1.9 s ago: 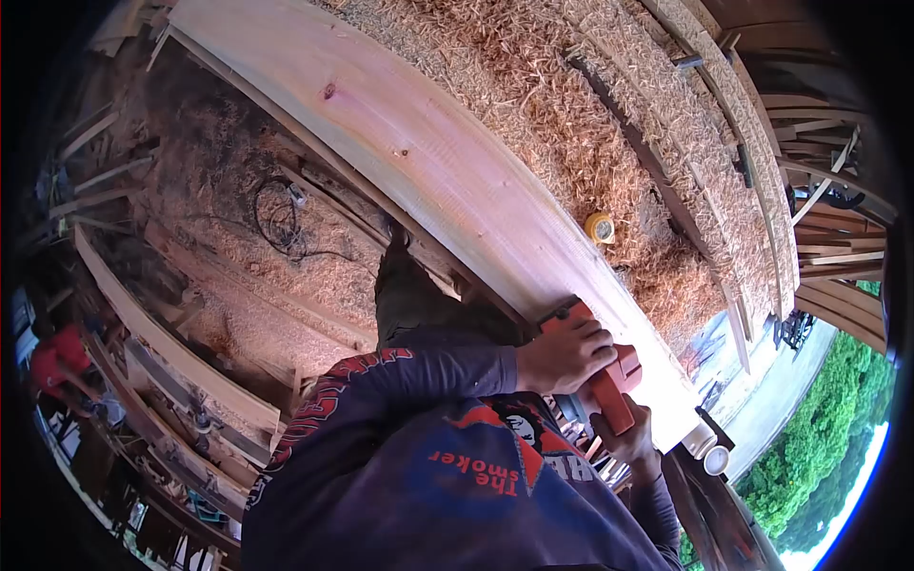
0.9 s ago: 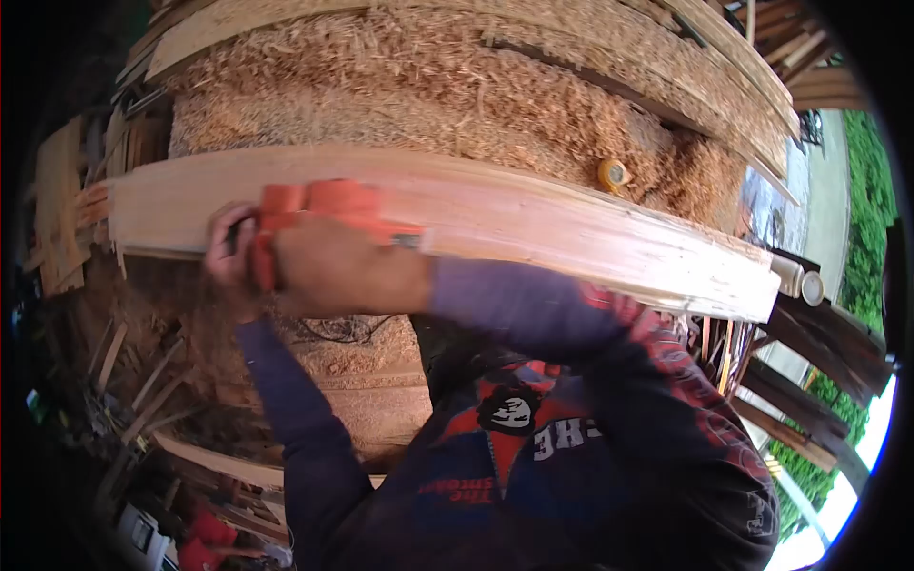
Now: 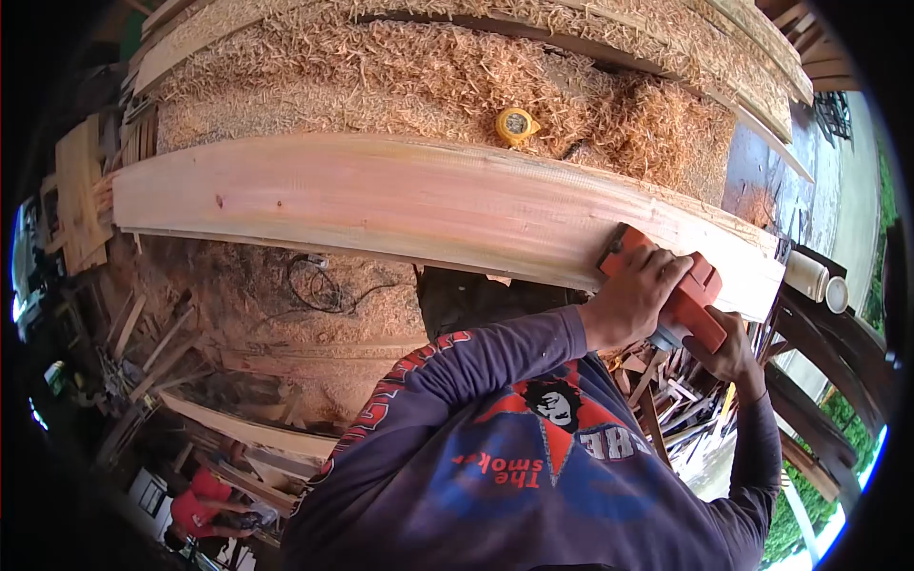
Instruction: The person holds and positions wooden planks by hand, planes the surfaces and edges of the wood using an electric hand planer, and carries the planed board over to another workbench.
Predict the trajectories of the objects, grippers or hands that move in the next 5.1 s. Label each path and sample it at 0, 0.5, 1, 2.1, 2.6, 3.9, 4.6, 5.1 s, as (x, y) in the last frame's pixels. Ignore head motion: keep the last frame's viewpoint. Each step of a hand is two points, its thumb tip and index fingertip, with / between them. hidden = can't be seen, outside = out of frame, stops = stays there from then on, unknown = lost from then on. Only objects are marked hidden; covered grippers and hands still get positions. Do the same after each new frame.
red electric hand planer: (671, 290) (439, 245) (168, 237) (268, 249) (124, 240) (120, 234) (176, 235) (207, 214)
left hand: (661, 297)/(685, 255) (408, 238)/(408, 196) (221, 313)/(215, 309) (425, 323)/(423, 325) (322, 305)/(327, 303) (322, 302)/(329, 303) (213, 286)/(213, 286) (149, 229)/(147, 231)
right hand: (687, 340)/(693, 327) (480, 305)/(485, 281) (171, 245)/(168, 233) (300, 272)/(286, 266) (116, 242)/(117, 237) (123, 234)/(120, 232) (183, 250)/(182, 239) (221, 247)/(222, 239)

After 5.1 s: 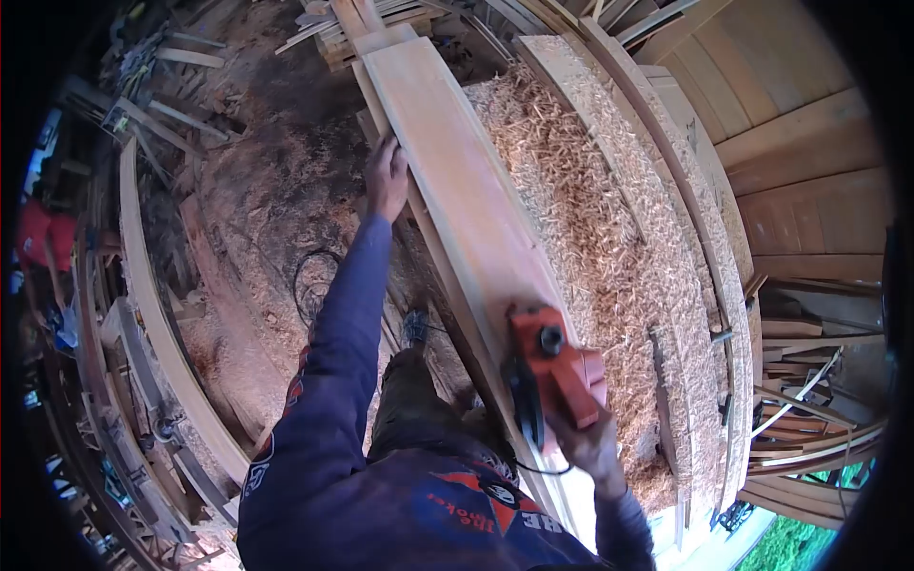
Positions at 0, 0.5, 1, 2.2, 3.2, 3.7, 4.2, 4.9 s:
red electric hand planer: (554, 374) (428, 65) (520, 273) (449, 106) (612, 455) (579, 370) (588, 570) (533, 449)
left hand: (401, 153)/(388, 139) (326, 347)/(319, 352) (367, 209)/(355, 199) (411, 153)/(396, 135) (465, 222)/(433, 197) (455, 221)/(434, 204) (491, 276)/(473, 242) (375, 320)/(369, 290)
right hand: (549, 422)/(553, 416) (419, 44)/(429, 49) (531, 305)/(528, 290) (439, 88)/(446, 92) (608, 488)/(613, 472) (578, 372)/(575, 346) outside (543, 464)/(527, 457)

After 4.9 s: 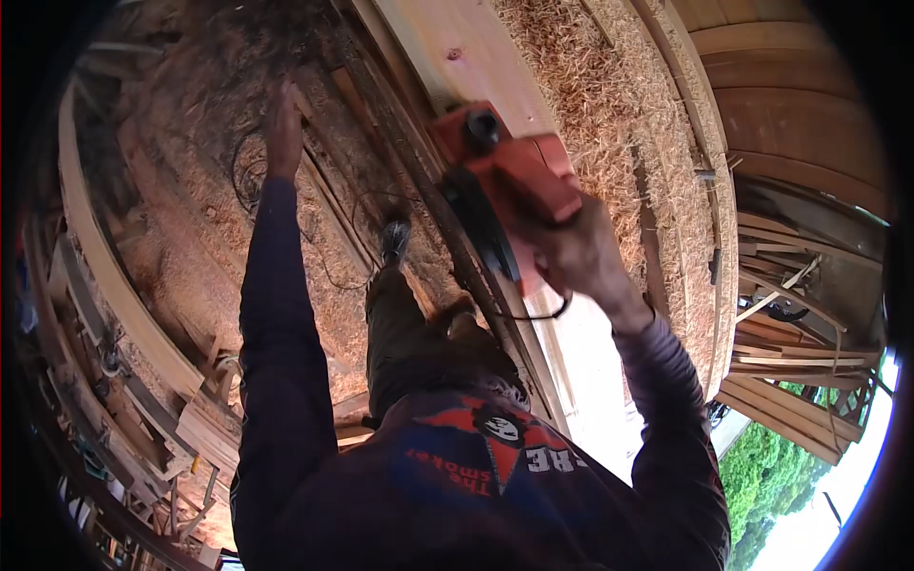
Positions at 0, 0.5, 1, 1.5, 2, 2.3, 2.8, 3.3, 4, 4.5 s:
red electric hand planer: (507, 193) (541, 240) (597, 461) (587, 314) (554, 285) (600, 449) (603, 477) (603, 437) (609, 487) (613, 430)
left hand: (296, 95)/(292, 72) (342, 139)/(339, 114) (488, 132)/(455, 107) (457, 162)/(438, 127) (372, 247)/(358, 223) (555, 267)/(537, 233) (561, 246)/(529, 212) (469, 166)/(475, 161) (523, 204)/(500, 170) (507, 204)/(503, 173)
right hand: (525, 225)/(498, 202) (541, 241)/(533, 235) (598, 489)/(601, 480) (581, 338)/(581, 317) (541, 251)/(533, 246) (602, 476)/(607, 460) (604, 505)/(608, 498) (589, 466)/(591, 452) (609, 515)/(608, 502) (613, 456)/(599, 448)

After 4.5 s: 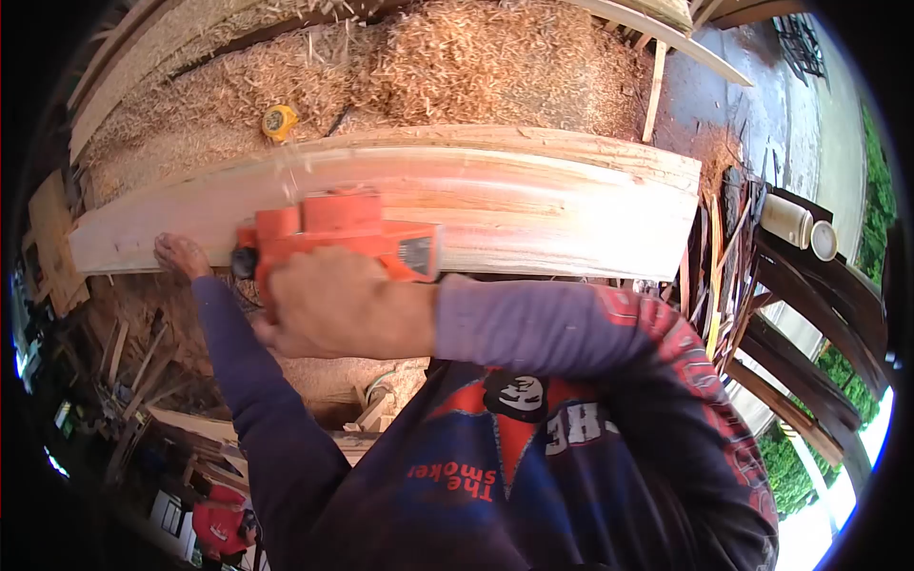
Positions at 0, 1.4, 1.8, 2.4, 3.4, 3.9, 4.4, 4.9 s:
red electric hand planer: (331, 246) (168, 311) (185, 313) (604, 241) (555, 181) (633, 187) (434, 172) (405, 183)
left hand: (177, 230)/(162, 229) (235, 341)/(229, 339) (160, 332)/(150, 325) (616, 236)/(631, 198) (513, 179)/(517, 124) (608, 189)/(622, 133) (403, 169)/(409, 110) (351, 182)/(361, 130)
right hand: (264, 326)/(302, 306) (175, 308)/(158, 309) (140, 327)/(156, 314) (638, 289)/(637, 279) (586, 237)/(593, 216) (674, 248)/(679, 238) (461, 235)/(491, 222) (396, 259)/(399, 241)

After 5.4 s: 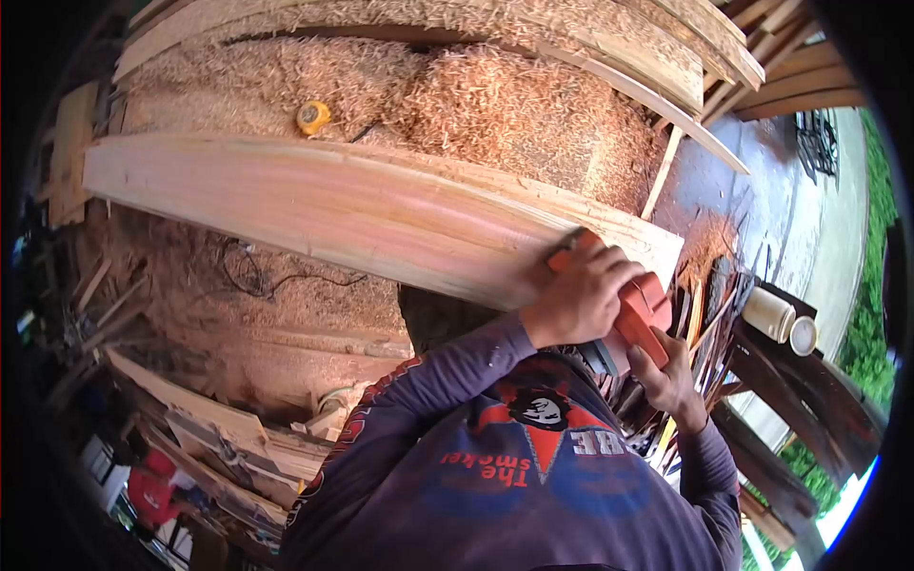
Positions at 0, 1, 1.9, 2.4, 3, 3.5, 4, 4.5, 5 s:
red electric hand planer: (623, 307) (617, 331) (722, 368) (747, 314) (757, 280) (752, 281) (751, 286) (751, 294) (737, 285)
long pale pinkish wooden plank: (293, 197) (293, 197) (308, 201) (327, 190) (307, 220) (303, 344) (329, 373) (376, 301) (369, 286)
left hand: (616, 293)/(642, 269) (417, 351)/(405, 338) (622, 347)/(627, 338) (617, 318)/(568, 344) (566, 347)/(549, 329) (638, 551)/(628, 539) (619, 570)/(598, 550) (617, 400)/(610, 389) (624, 374)/(616, 358)
right hand: (631, 354)/(629, 348) (642, 376)/(644, 347) (752, 366)/(748, 372) (764, 306)/(761, 313) (766, 268)/(763, 270) (769, 271)/(764, 270) (768, 276)/(760, 277) (764, 287)/(759, 279) (748, 276)/(745, 266)

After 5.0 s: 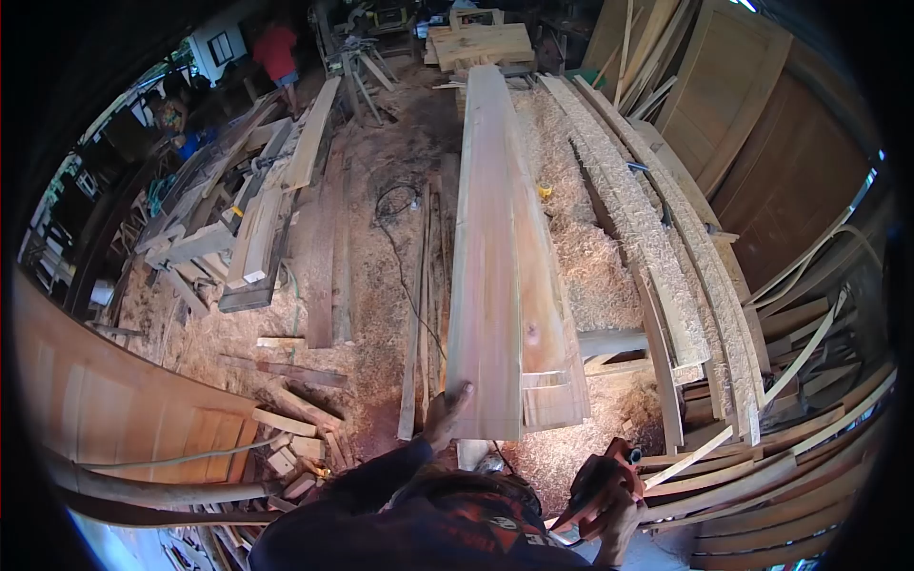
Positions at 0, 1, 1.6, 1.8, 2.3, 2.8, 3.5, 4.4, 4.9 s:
red electric hand planer: (600, 488) (604, 491) (602, 494) (606, 499) (597, 490) (590, 498) (590, 523) (555, 462) (551, 419)
long pale pinkish wooden plank: (488, 197) (469, 195) (515, 203) (517, 200) (515, 195) (520, 209) (524, 285) (519, 288) (529, 291)
left hand: (469, 386)/(470, 395) (434, 382)/(417, 380) (533, 401)/(508, 388) (535, 399)/(508, 384) (536, 399)/(503, 344) (549, 397)/(518, 340) (482, 435)/(482, 429) (500, 474)/(505, 450) (517, 443)/(521, 393)
right hand: (617, 487)/(622, 479) (600, 477)/(599, 474) (614, 492)/(613, 489) (616, 496)/(615, 492) (613, 482)/(611, 475) (603, 498)/(606, 493) (601, 555)/(608, 543) (558, 513)/(573, 497) (558, 464)/(571, 447)

